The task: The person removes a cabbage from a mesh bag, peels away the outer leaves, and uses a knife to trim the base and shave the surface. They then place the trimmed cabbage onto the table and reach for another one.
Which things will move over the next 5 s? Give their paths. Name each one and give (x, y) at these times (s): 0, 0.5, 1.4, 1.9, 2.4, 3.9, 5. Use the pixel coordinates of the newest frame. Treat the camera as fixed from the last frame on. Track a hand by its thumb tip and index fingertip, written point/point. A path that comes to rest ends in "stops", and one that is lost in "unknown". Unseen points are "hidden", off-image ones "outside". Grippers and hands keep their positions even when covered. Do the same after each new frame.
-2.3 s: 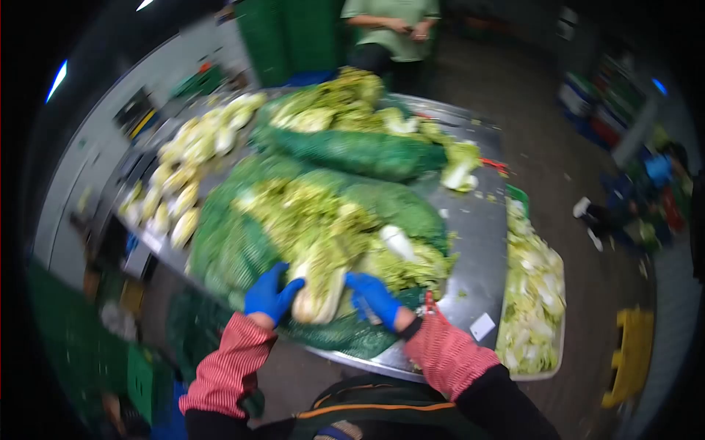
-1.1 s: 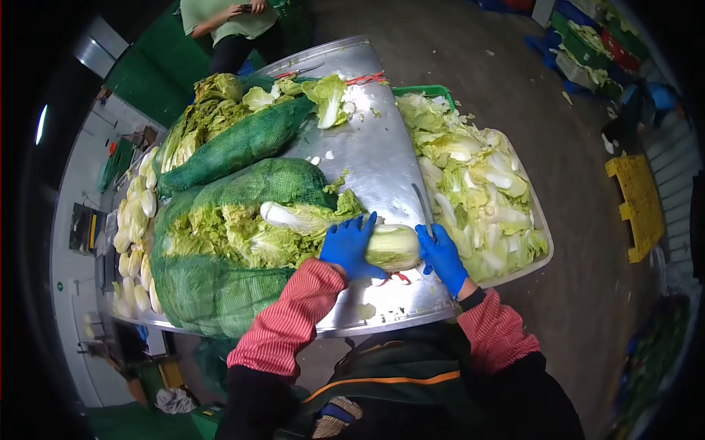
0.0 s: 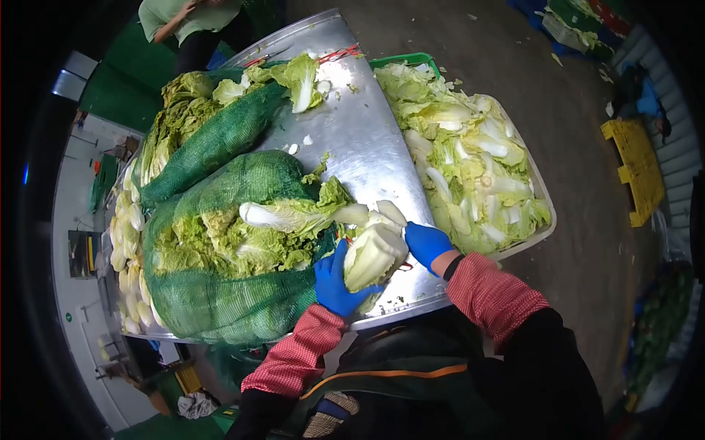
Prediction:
napa cabbage: (372, 253) (366, 262) (383, 262) (356, 251) (310, 272) (330, 266) (321, 241)
curved knife: (390, 218) (390, 208) (418, 236) (371, 196) (359, 214) (344, 217) (400, 237)
left hand: (379, 286)/(344, 243) (360, 257)/(346, 245) (391, 266)/(366, 236) (333, 245)/(343, 216) (255, 246)/(313, 218) (312, 245)/(323, 224) (274, 220)/(313, 200)
right hand: (410, 236)/(410, 234) (382, 247)/(402, 233) (411, 274)/(417, 262) (381, 255)/(392, 209) (363, 268)/(378, 213) (349, 268)/(356, 234) (397, 269)/(406, 242)

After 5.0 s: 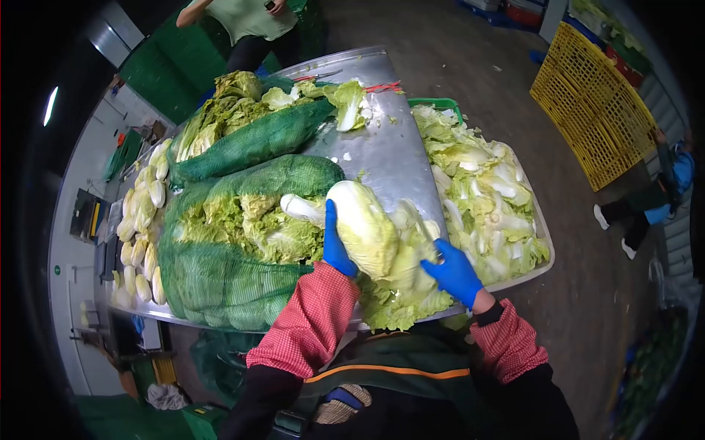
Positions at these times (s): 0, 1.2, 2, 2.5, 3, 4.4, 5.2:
napa cabbage: (362, 229) (384, 242) (368, 205) (377, 211) (384, 232) (376, 255) (385, 232)
curved knife: (425, 239) (393, 208) (372, 196) (403, 187) (402, 196) (420, 193) (407, 198)
left hand: (330, 202)/(361, 196) (372, 224)/(370, 213) (348, 192)/(360, 184) (334, 184)/(370, 169) (366, 210)/(380, 205) (342, 217)/(394, 213) (362, 208)/(388, 209)
right hand: (420, 265)/(429, 245) (400, 245)/(404, 210) (377, 236)/(388, 199) (398, 212)/(398, 191) (407, 233)/(407, 208) (419, 223)/(418, 208) (399, 237)/(407, 209)

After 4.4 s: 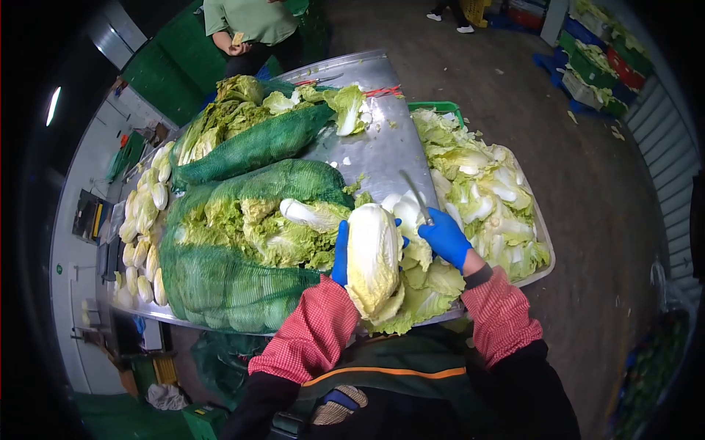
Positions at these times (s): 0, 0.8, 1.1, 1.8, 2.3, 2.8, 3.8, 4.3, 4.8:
napa cabbage: (372, 260) (381, 237) (383, 244) (406, 256) (403, 246) (396, 250) (407, 254) (410, 268) (388, 252)
curved knife: (418, 198) (403, 203) (397, 205) (417, 212) (446, 233) (456, 231) (421, 214) (454, 198) (441, 208)
left hand: (338, 222)/(391, 218) (359, 213)/(385, 214) (362, 222)/(381, 218) (400, 238)/(401, 227) (370, 218)/(408, 218) (357, 222)/(408, 214) (395, 237)/(394, 224) (383, 244)/(417, 240) (352, 236)/(387, 222)
right hand: (416, 228)/(416, 213) (394, 242)/(403, 215) (404, 249)/(405, 213) (426, 254)/(429, 217) (428, 250)/(430, 223) (443, 244)/(446, 222) (428, 256)/(424, 221) (455, 232)/(446, 215) (446, 251)/(444, 238)

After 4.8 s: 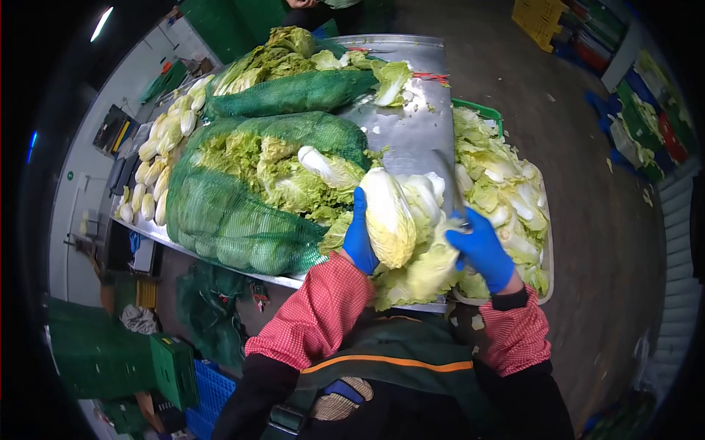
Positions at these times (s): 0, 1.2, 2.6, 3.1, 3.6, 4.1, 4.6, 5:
napa cabbage: (388, 218) (318, 195) (265, 177) (219, 175) (263, 191) (333, 205) (326, 185) (276, 176)
curved knife: (452, 187) (345, 155) hidden (234, 144) (267, 163) (359, 166) (327, 158) (301, 152)
left hand: (356, 190)/(396, 189) (295, 171)/(327, 172) (235, 197)/(256, 168) (189, 166)/(218, 154) (251, 170)/(274, 165) (325, 175)/(342, 168) (301, 150)/(335, 153) (263, 150)/(294, 144)
right hand: (445, 231)/(447, 219) (338, 179)/(344, 178) (290, 154)/(273, 162) (224, 165)/(236, 161) (260, 193)/(277, 169) (356, 202)/(365, 179) (318, 223)/(329, 214) (287, 176)/(301, 168)

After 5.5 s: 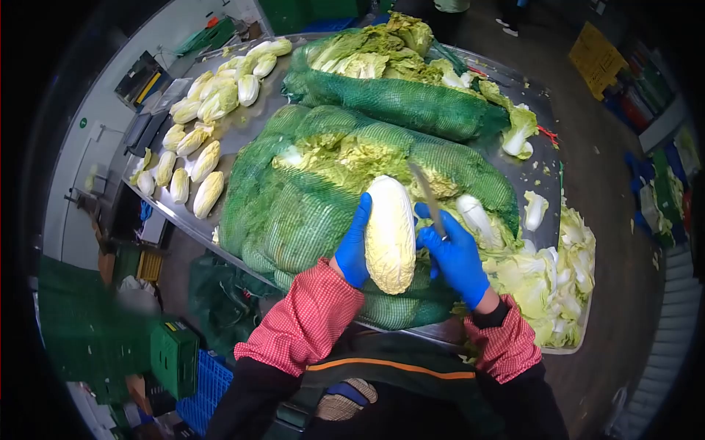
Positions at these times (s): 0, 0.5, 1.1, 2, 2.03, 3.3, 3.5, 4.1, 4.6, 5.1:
napa cabbage: (390, 234) (412, 248) (485, 268) (481, 262) (482, 262) (462, 264) (464, 261) (447, 278) (372, 210) (193, 185)
curved knife: (427, 198) (439, 200) (527, 247) hidden hidden (514, 277) (551, 261) (485, 255) (494, 222) (494, 219)
left hand: (362, 196)/(405, 202) (389, 201)/(429, 215) (497, 229)/(512, 240) (487, 225)/(509, 238) (487, 225)/(507, 238) (460, 227)/(496, 235) (460, 227)/(499, 242) (475, 283)/(470, 248) (332, 170)/(380, 175) (169, 181)/(185, 168)
right hand: (420, 234)/(421, 213) (435, 244)/(435, 213) (515, 277)/(530, 249) (514, 297)/(527, 285) (512, 299)/(524, 289) (504, 322)/(509, 312) (534, 289)/(535, 285) (502, 280)/(504, 269) (490, 246)/(483, 245) (486, 242)/(479, 238)

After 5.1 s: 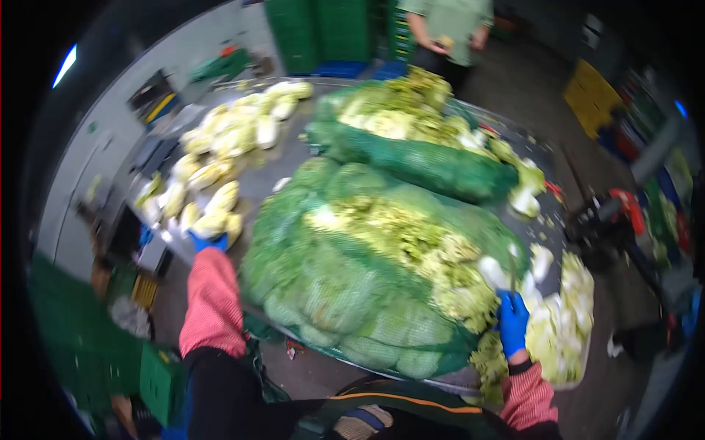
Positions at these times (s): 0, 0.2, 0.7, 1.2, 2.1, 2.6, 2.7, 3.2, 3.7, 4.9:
napa cabbage: (210, 224) (225, 198) stops
curved knife: (512, 277) (532, 287) (516, 316) hidden hidden hidden (547, 340) (554, 325) (530, 309) (560, 338)
napa cabbage: hidden hidden (514, 307) (514, 307) (489, 282) (544, 327) (547, 324) (547, 327) (543, 321) (559, 352)
pile of peeled cabbage leaves: (529, 328) (536, 337) (544, 325) (572, 310) stops
green mesh bag of cabbages: (369, 264) (369, 264) (391, 273) (384, 273) (396, 264) stops
left hand: (189, 219)/(205, 207) (217, 185)/(236, 186) (475, 314)/(463, 304) (472, 312)/(458, 322) (441, 265)/(474, 264) (526, 335)/(513, 321) (517, 352)/(511, 310) (508, 351)/(514, 306) (508, 350)/(511, 307) (528, 364)/(547, 334)
right hand: (505, 298)/(499, 294) (514, 308)/(517, 300) (519, 334)/(532, 317) (546, 300)/(550, 287) (476, 268)/(475, 251) (530, 359)/(535, 342) (546, 356)/(541, 350) (552, 349)/(550, 341) (532, 331)/(530, 329) (548, 351)/(546, 355)

